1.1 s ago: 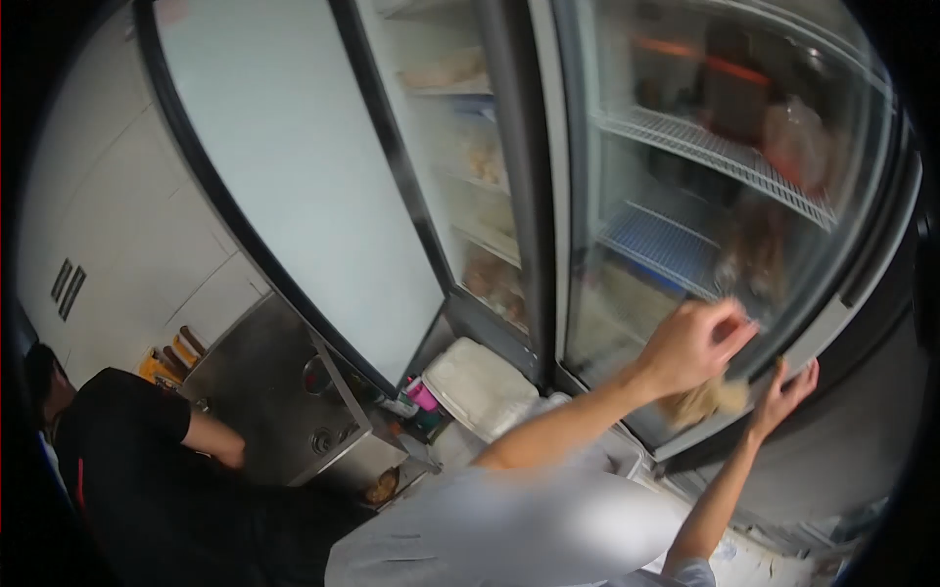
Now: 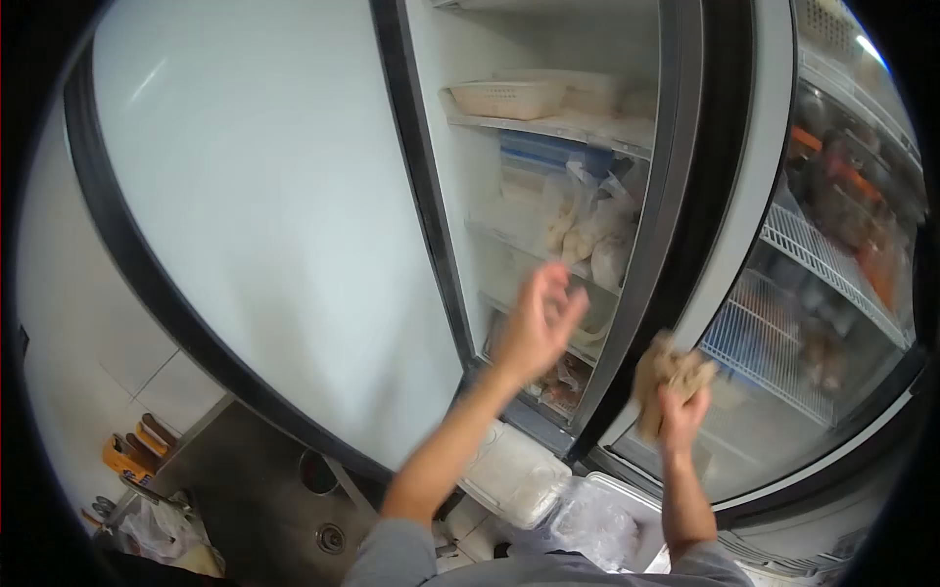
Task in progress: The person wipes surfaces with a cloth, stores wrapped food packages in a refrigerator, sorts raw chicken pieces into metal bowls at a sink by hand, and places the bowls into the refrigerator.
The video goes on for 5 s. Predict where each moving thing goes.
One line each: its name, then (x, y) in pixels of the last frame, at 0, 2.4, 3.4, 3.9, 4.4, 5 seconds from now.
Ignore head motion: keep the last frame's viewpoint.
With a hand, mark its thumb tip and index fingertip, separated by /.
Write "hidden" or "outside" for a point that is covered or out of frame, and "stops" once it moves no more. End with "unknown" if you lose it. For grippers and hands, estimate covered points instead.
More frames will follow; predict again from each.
beige cleaning cloth: (670, 379) (672, 239) (679, 243) (675, 237) outside hidden
white freezer door with black frame: (272, 220) (272, 220) (272, 220) (344, 334) (490, 434) hidden
left hand: (585, 300)/(563, 269) outside (297, 325)/(291, 310) (262, 365)/(241, 379) unknown
right hand: (661, 386)/(677, 356) (657, 232)/(684, 214) (635, 237)/(670, 222) (638, 242)/(651, 224) unknown

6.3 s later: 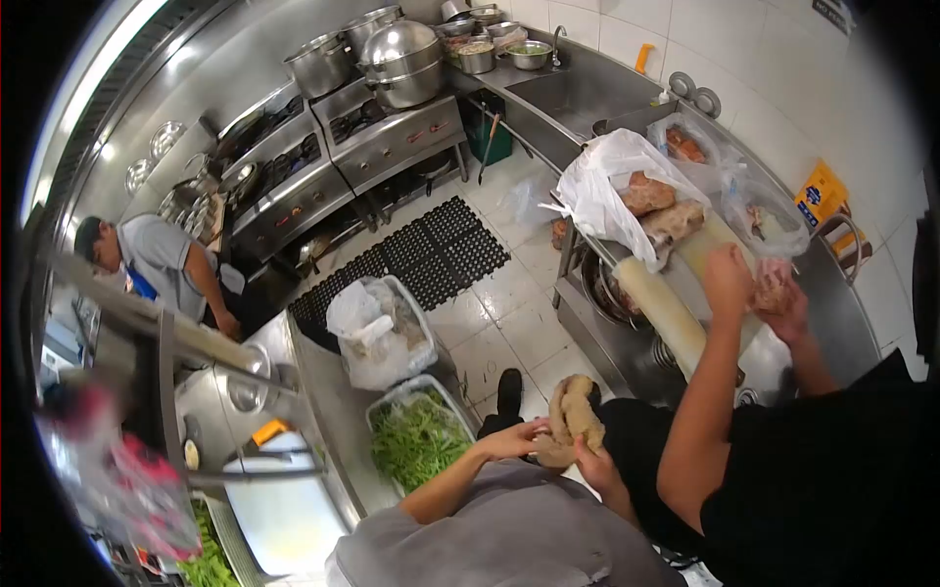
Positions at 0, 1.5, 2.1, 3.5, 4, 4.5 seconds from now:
beige cleaning cloth: (570, 418) (404, 109) (416, 79) (435, 40) stops
metal bowl of raw chicken pieces: (504, 31) (504, 31) (503, 28) (445, 38) stops
left hand: (541, 446)/(550, 421) (396, 110)/(406, 113) (411, 74)/(412, 77) (433, 35)/(432, 40) stops
right hand: (579, 435)/(570, 426) (414, 96)/(414, 100) (505, 24)/(509, 30) (513, 28)/(520, 30) (514, 23)/(516, 20) (523, 45)/(529, 50)

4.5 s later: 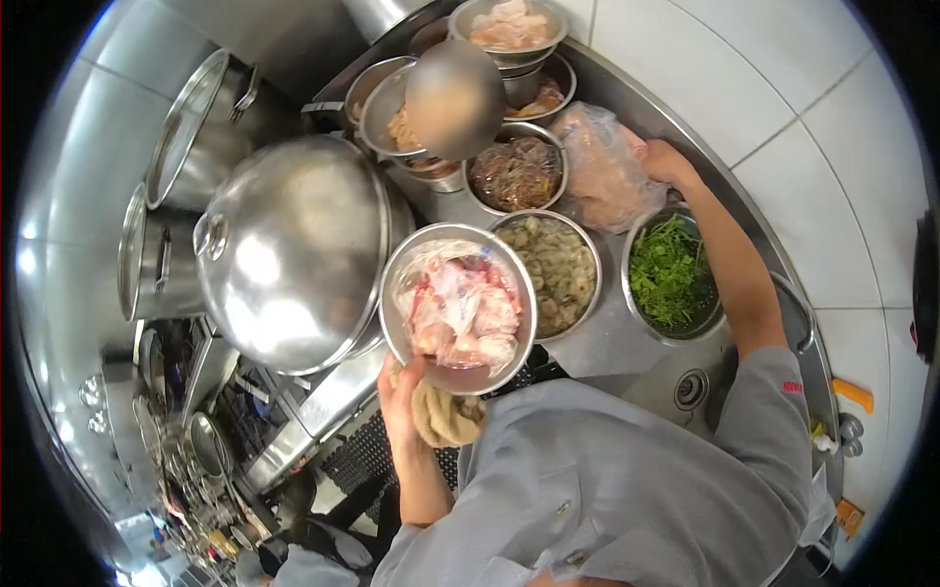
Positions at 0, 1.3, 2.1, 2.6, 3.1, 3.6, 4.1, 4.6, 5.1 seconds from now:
beige cleaning cloth: (448, 414) (453, 466) (435, 479) (489, 477) (571, 434) (615, 530) (612, 583) outside (618, 569)
metal bowl of raw chicken pieces: (458, 308) (538, 412) (488, 445) (550, 441) (638, 398) (627, 402) (627, 402) hidden hidden
clear bag of pink raw chicken: (634, 147) (723, 388) (602, 367) (678, 412) (676, 429) (671, 490) hidden hidden hidden
left hand: (415, 360)/(410, 336) (464, 413)/(470, 380) (441, 445)/(448, 426) (505, 444)/(512, 430) (585, 411)/(589, 411) (628, 518)/(637, 500) (621, 580)/(631, 570) outside (627, 567)/(633, 563)
right hand: (633, 152)/(642, 158) (723, 432)/(736, 454) (593, 404)/(624, 365) (675, 424)/(692, 408) (664, 436)/(669, 429) (637, 549)/(648, 531) outside/(619, 584) outside (640, 562)/(642, 558)

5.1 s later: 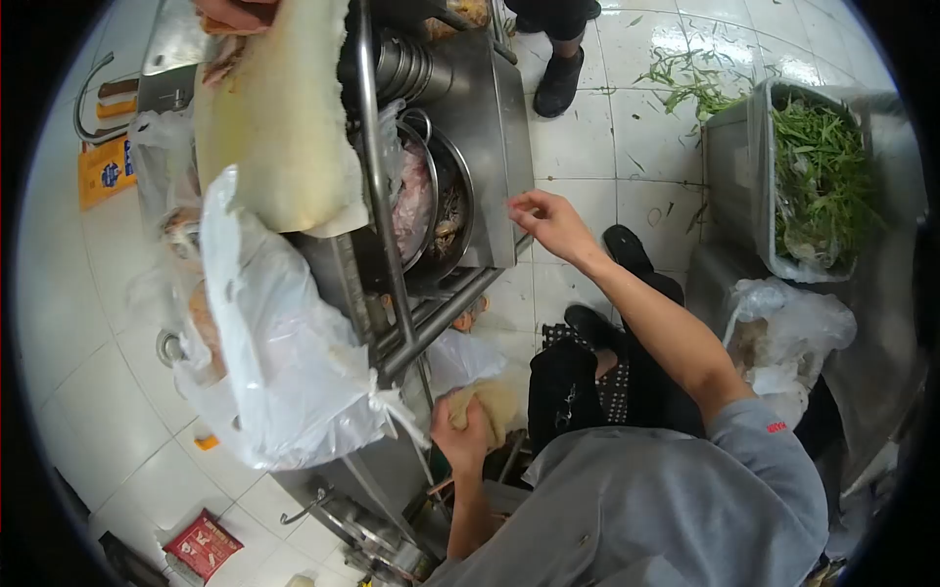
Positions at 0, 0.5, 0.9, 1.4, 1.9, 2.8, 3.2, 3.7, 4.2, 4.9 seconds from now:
beige cleaning cloth: (488, 409) (453, 339) (454, 333) (455, 331) (511, 275) (482, 180) (489, 202) (504, 180) (469, 195) (518, 192)
stack of steel pots: (408, 68) (408, 68) (391, 86) (448, 96) (470, 122) (469, 135) (478, 174) (479, 149) (484, 144) (507, 122)
left hand: (470, 399)/(459, 388) (435, 344)/(424, 344) (436, 338)/(423, 336) (437, 336)/(421, 337) (503, 275)/(488, 259) (471, 179)/(462, 161) (489, 199)/(483, 185) (494, 185)/(487, 175) (448, 175)/(436, 162) (498, 173)/(478, 159)
right hand: (516, 214)/(513, 206) (413, 114)/(402, 92) (397, 77)/(396, 48) (499, 102)/(496, 75) (521, 132)/(488, 73) (524, 150)/(514, 83) unknown

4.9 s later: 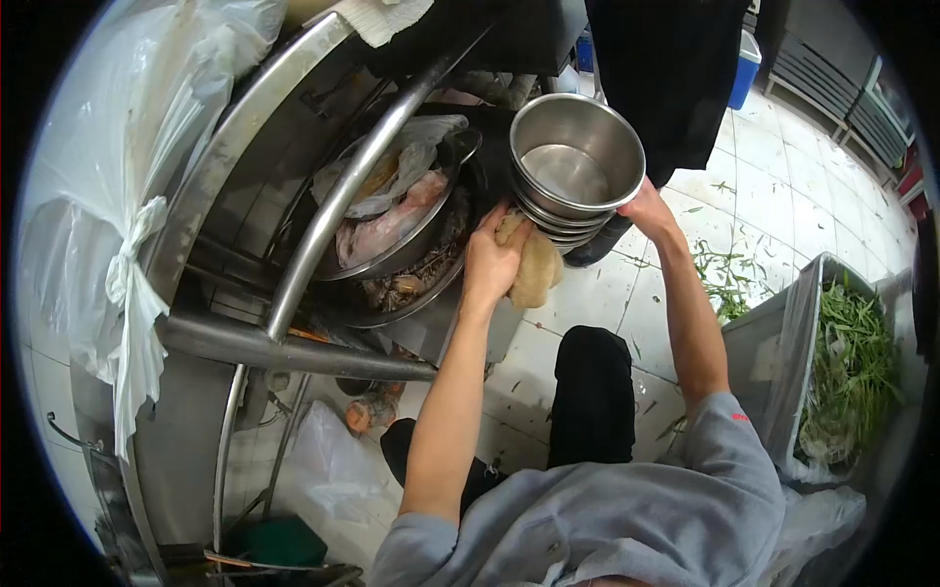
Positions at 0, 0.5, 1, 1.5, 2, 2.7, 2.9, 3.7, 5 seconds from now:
beige cleaning cloth: (533, 264) (550, 290) (541, 439) hidden hidden hidden hidden hidden (426, 458)
stack of steel pots: (574, 166) (601, 198) (557, 379) (520, 430) (512, 440) (498, 446) (497, 453) (504, 451) (510, 425)
left hand: (528, 223)/(511, 202) (540, 257)/(526, 233) (534, 393)/(525, 376) (484, 423)/(485, 418) (475, 430)/(480, 426) (473, 435)/(482, 433) (474, 436)/(484, 435) (479, 439)/(488, 442) (404, 424)/(401, 425)
right hand: (604, 206)/(606, 150) (681, 222)/(631, 189) (603, 344)/(592, 335) (539, 396)/(533, 399) (530, 402)/(522, 414) (498, 411)/(504, 415) (489, 418)/(505, 412) (506, 445)/(507, 418) (529, 428)/(536, 410)

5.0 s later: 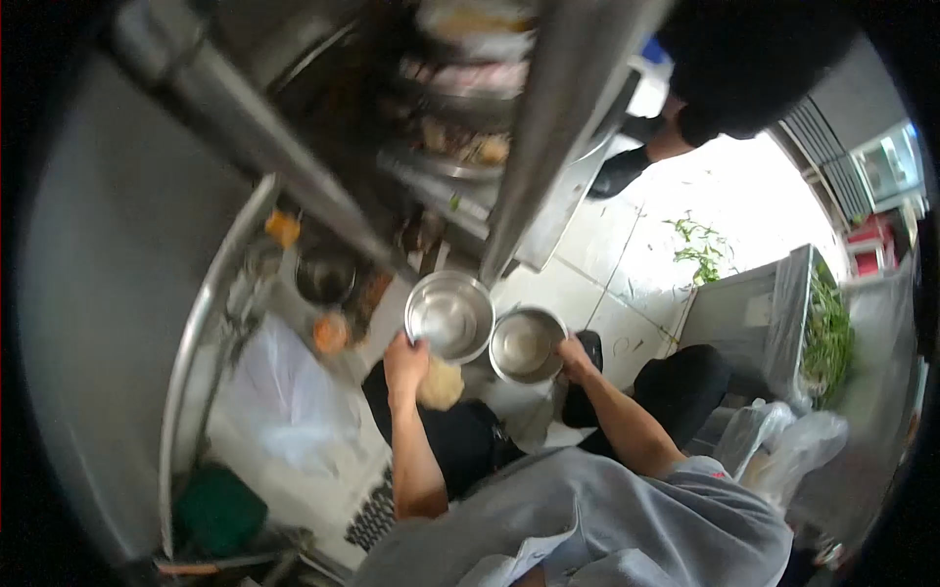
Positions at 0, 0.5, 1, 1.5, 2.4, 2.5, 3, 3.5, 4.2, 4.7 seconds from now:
beige cleaning cloth: (439, 383) (401, 390) (370, 481) outside hidden hidden hidden hidden hidden hidden
stack of steel pots: (527, 346) (635, 279) (682, 31) hidden hidden hidden hidden hidden hidden hidden
single steel pot: (449, 317) (404, 323) (350, 397) (301, 519) (54, 349) (54, 349) (54, 349) (54, 349) (41, 338) (60, 323)
left hand: (422, 337)/(413, 339) (399, 350)/(398, 347) (366, 429)/(362, 414) unknown
right hand: (554, 348)/(555, 331) (658, 315)/(645, 306) (694, 42)/(681, 48) unknown

